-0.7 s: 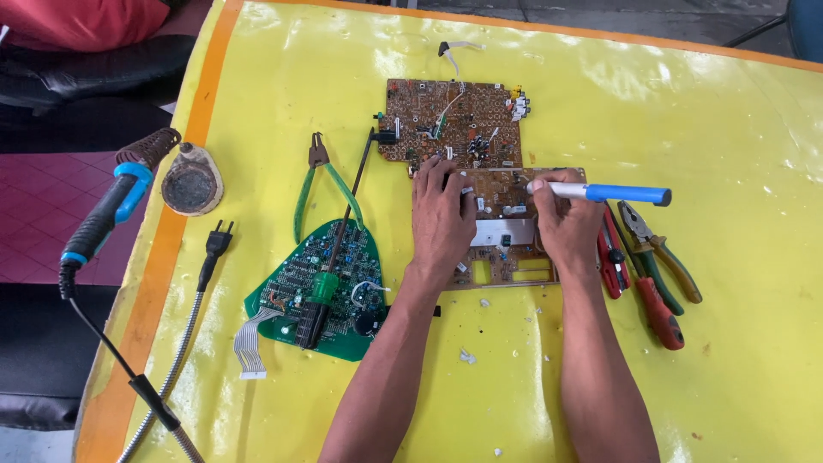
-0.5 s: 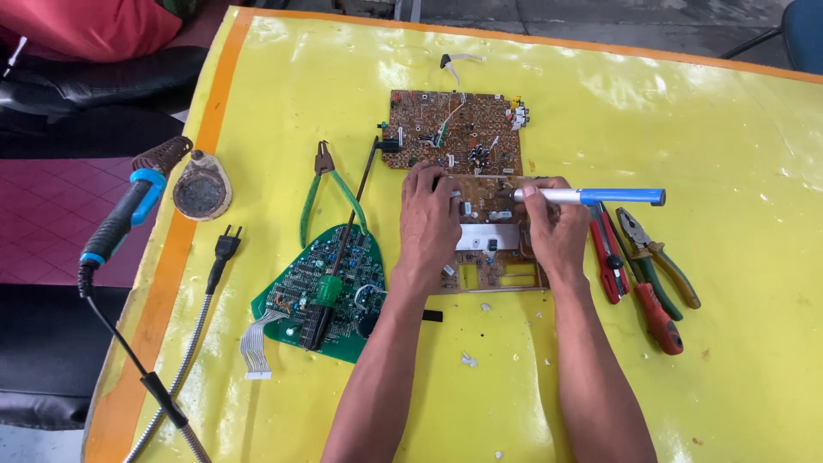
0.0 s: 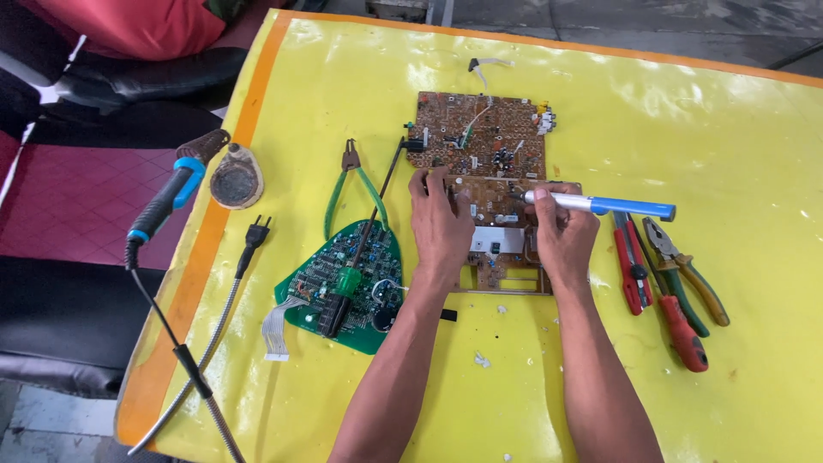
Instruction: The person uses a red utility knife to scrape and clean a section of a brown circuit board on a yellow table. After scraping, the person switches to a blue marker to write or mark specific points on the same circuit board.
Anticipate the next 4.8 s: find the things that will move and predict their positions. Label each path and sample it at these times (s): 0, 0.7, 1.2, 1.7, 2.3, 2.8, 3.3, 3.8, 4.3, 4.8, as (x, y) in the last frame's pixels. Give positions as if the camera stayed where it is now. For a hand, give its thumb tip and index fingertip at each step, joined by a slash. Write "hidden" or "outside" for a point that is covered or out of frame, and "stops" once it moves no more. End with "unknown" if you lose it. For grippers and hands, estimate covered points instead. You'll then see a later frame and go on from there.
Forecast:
blue and white marker: (599, 205) (604, 201) (606, 202) (608, 194) (603, 200) (609, 202) (606, 198) (665, 205) (663, 205) (658, 205)
left hand: (463, 195)/(445, 172) (467, 198)/(474, 184) (471, 198)/(465, 181) (472, 198)/(471, 188) (473, 191)/(473, 188) stops
right hand: (539, 188)/(535, 191) (544, 186)/(543, 187) (548, 188)/(546, 189) (548, 190)/(546, 198) (543, 190)/(542, 196) (548, 185)/(546, 190) (546, 187)/(546, 189) (602, 185)/(596, 185) (601, 188)/(594, 191) (598, 192)/(594, 199)

